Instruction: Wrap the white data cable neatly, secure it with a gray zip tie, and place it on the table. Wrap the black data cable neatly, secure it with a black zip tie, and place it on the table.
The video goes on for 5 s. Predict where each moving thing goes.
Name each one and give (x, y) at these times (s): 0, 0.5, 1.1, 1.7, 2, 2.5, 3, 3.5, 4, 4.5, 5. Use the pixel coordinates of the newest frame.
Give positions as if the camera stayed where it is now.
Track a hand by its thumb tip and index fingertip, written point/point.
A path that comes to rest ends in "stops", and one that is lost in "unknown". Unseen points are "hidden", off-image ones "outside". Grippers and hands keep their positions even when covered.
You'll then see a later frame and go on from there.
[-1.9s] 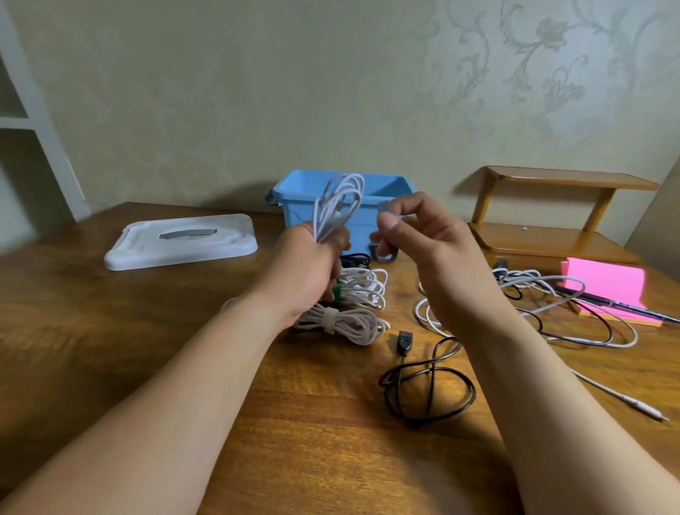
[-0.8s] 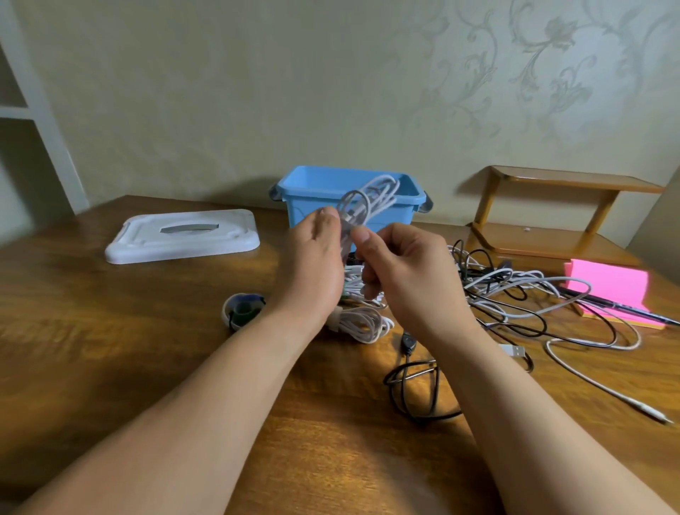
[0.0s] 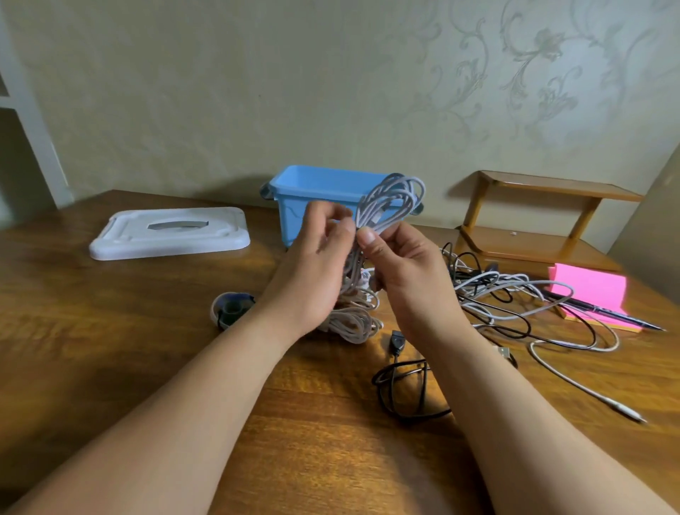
white data cable: (364, 225) (343, 229) (348, 223) (336, 238) (282, 270) (327, 317) stops
gray cable tie: (359, 228) (351, 230) (360, 225) (361, 217) (349, 246) (333, 287) stops
black data cable: (412, 384) (412, 384) (412, 384) (412, 384) (412, 384) (412, 384) (415, 385) (401, 393) (394, 373) (364, 280) (344, 245)
left hand: (350, 219)/(357, 219) (347, 238)/(350, 235) (349, 223)/(369, 241) (270, 190)/(294, 219) (245, 195)/(268, 226) (262, 224)/(281, 256) (399, 361)/(385, 376) (363, 371)/(378, 368) (383, 398)/(376, 364) (396, 291)/(383, 292) (376, 230)/(354, 250)
right hand: (366, 236)/(364, 254) (370, 238)/(359, 254) (371, 235)/(372, 247) (352, 228)/(359, 240) (321, 273)/(326, 241) (374, 269)/(383, 244) (417, 342)/(432, 367) (460, 362)/(420, 335) (411, 374)/(385, 352) (425, 293)/(433, 305) (400, 202)/(409, 223)

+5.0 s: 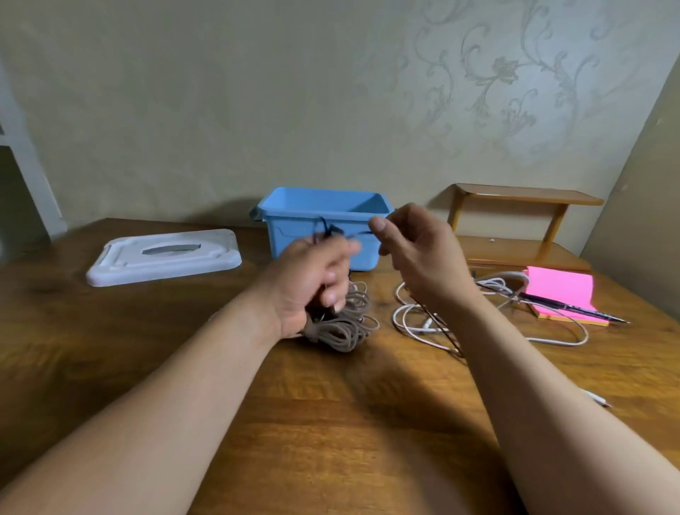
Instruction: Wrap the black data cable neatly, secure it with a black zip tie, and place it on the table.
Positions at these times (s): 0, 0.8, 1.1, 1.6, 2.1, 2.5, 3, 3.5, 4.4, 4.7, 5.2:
black data cable: (327, 260) (269, 223) (361, 261) (318, 234) (270, 230) (363, 261) (345, 243) (367, 263) (235, 283) (149, 289) (161, 283)
black cable tie: (233, 339) (233, 339) (233, 339) (233, 339) (233, 339) (233, 339) (233, 339) (233, 339) (211, 342) (205, 342) (224, 287)
left hand: (355, 245)/(336, 264) (297, 194)/(285, 224) (400, 277)/(388, 273) (344, 219)/(350, 235) (281, 197)/(290, 217) (397, 276)/(388, 273) (374, 235)/(377, 248) (406, 279)/(398, 266) (249, 287)/(259, 297) (168, 287)/(172, 319) (182, 279)/(193, 310)
right hand: (376, 219)/(386, 237) (373, 275)/(390, 281) (397, 257)/(395, 249) (385, 252)/(387, 265) (376, 272)/(393, 287) (400, 245)/(399, 273) (355, 271)/(356, 270) (393, 245)/(390, 254) (238, 240)/(264, 276) (219, 362)/(232, 349) (241, 300)/(247, 312)

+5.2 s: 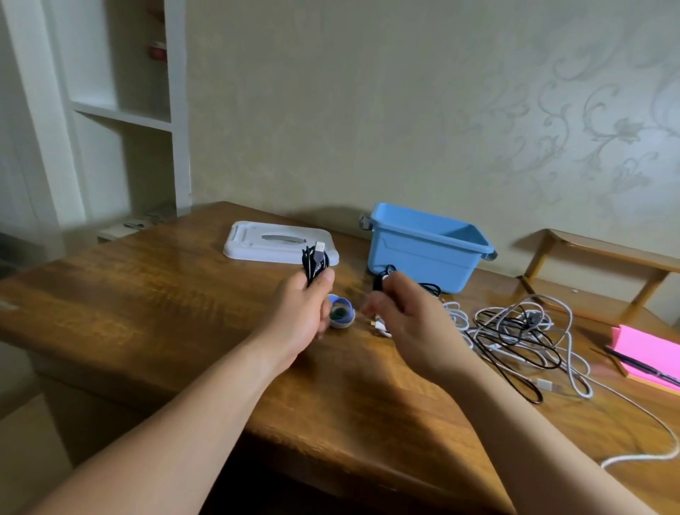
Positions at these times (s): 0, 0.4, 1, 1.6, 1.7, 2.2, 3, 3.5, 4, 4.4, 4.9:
black data cable: (313, 268) (431, 268) (442, 280) (448, 273) (449, 274) (454, 277) (462, 274) (459, 268) (454, 269) (457, 274) (461, 271)
black cable tie: (379, 281) (425, 277) (448, 288) (456, 281) (456, 280) (454, 285) (461, 282) (463, 276) (461, 276) stops
left hand: (330, 268)/(331, 294) (443, 289)/(447, 284) (436, 275)/(457, 289) (441, 269)/(448, 272) (444, 265)/(451, 274) (444, 267)/(451, 265) (458, 288)/(452, 283) (462, 276)/(461, 287) (448, 267)/(458, 291) (453, 266)/(461, 294) (450, 272)/(448, 285)
right hand: (374, 295)/(379, 306) (437, 284)/(428, 295) (451, 286)/(446, 298) (460, 289)/(456, 295) (462, 287)/(462, 292) (462, 292)/(449, 293) (464, 284)/(463, 300) (461, 287)/(456, 295) (466, 285)/(471, 291) (461, 290)/(451, 297) (461, 290)/(452, 296)

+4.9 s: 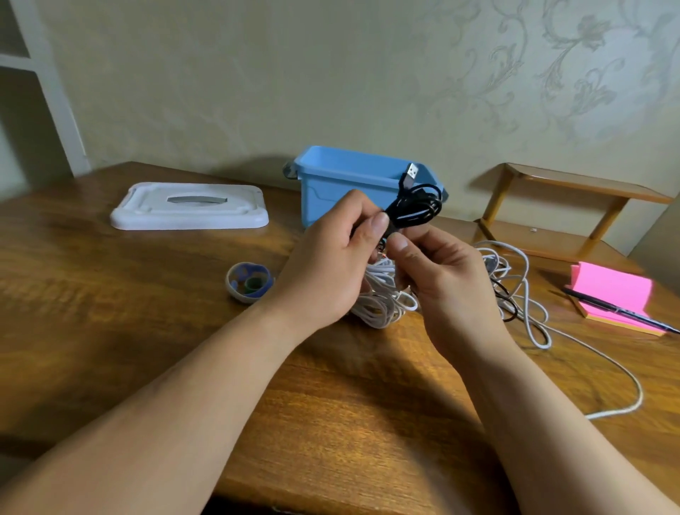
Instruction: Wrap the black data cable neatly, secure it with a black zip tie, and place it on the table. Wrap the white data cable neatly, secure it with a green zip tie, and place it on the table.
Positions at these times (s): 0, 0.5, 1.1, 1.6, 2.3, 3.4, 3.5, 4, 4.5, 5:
black data cable: (399, 218) (399, 222) (366, 205) (369, 253) stops
black cable tie: (389, 228) (391, 228) (381, 212) hidden hidden hidden hidden hidden hidden hidden
white data cable: (606, 358) (606, 358) (606, 358) (606, 358) (640, 410) (401, 172) (370, 171) (431, 227) (430, 218) (409, 196)
left hand: (378, 219)/(377, 235) (380, 213)/(393, 253) (271, 168)/(287, 188) (233, 212)/(244, 230) (474, 323)/(476, 319) (408, 166)/(419, 186) (365, 143)/(379, 161) (451, 239)/(419, 245) (432, 214)/(426, 234) (442, 191)/(431, 217)
right hand: (394, 241)/(384, 249) (398, 233)/(383, 250) (375, 214)/(383, 205) (363, 231)/(360, 220) (562, 287)/(544, 285) (400, 226)/(401, 216) (398, 219)/(406, 216) (447, 229)/(450, 228) (455, 225)/(455, 232) (431, 234)/(433, 234)

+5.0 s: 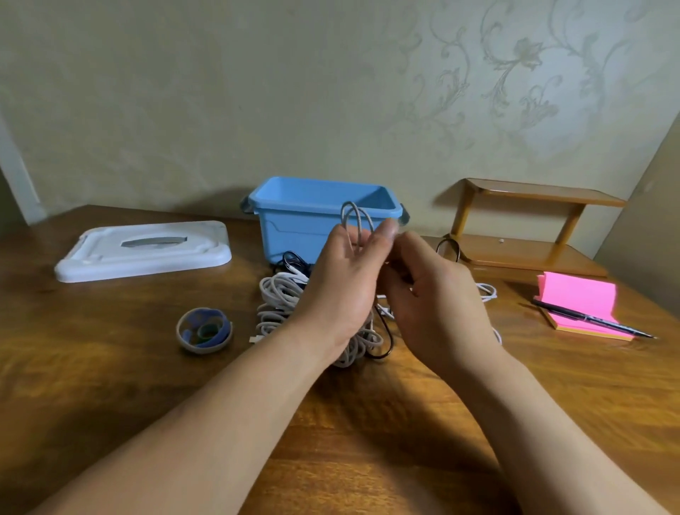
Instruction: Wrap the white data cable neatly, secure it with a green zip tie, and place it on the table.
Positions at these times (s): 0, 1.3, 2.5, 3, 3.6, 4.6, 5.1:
white data cable: (358, 228) (377, 238) (251, 198) (323, 215) (324, 225) (353, 226) (239, 253)
left hand: (389, 222)/(383, 247) (391, 246)/(401, 261) (264, 200)/(255, 213) (343, 220)/(330, 239) (358, 215)/(342, 243) (364, 235)/(382, 253) (238, 270)/(252, 279)
right hand: (385, 265)/(387, 264) (409, 250)/(412, 263) (456, 305)/(464, 287) (368, 275)/(379, 303) (395, 274)/(419, 298) (351, 245)/(377, 205) (222, 241)/(260, 263)

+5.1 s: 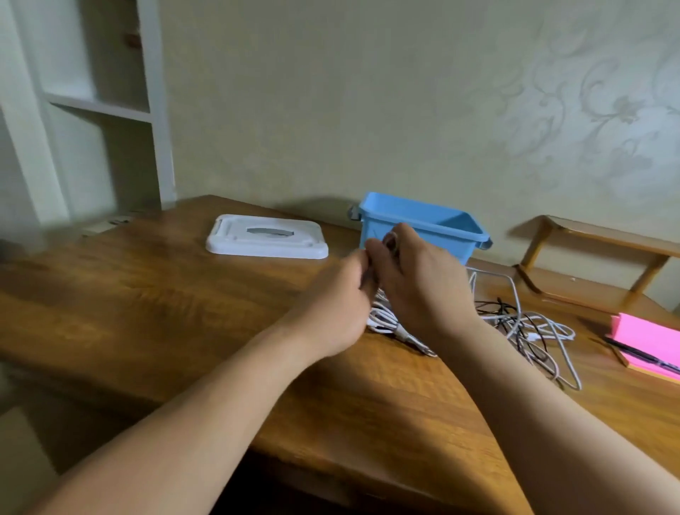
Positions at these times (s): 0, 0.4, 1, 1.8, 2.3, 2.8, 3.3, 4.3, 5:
white data cable: (385, 250) (309, 255) (310, 261) (375, 243) (414, 259) (408, 252) (426, 256) (421, 249) (415, 249)
green cable tie: hidden hidden hidden (405, 262) (447, 284) (462, 241) (412, 251) (428, 256) (418, 256)
left hand: (378, 262)/(384, 271) (308, 260)/(311, 273) (307, 269)/(313, 279) (395, 254)/(398, 260) (428, 277)/(439, 279) (404, 265)/(418, 273) (409, 254)/(438, 268) (411, 247)/(427, 250) (401, 247)/(418, 243)
right hand: (374, 239)/(395, 259) (314, 301)/(331, 302) (321, 298)/(325, 310) (412, 258)/(405, 274) (434, 270)/(452, 298) (462, 251)/(460, 257) (425, 261)/(418, 275) (427, 264)/(429, 259) (418, 265)/(420, 267)

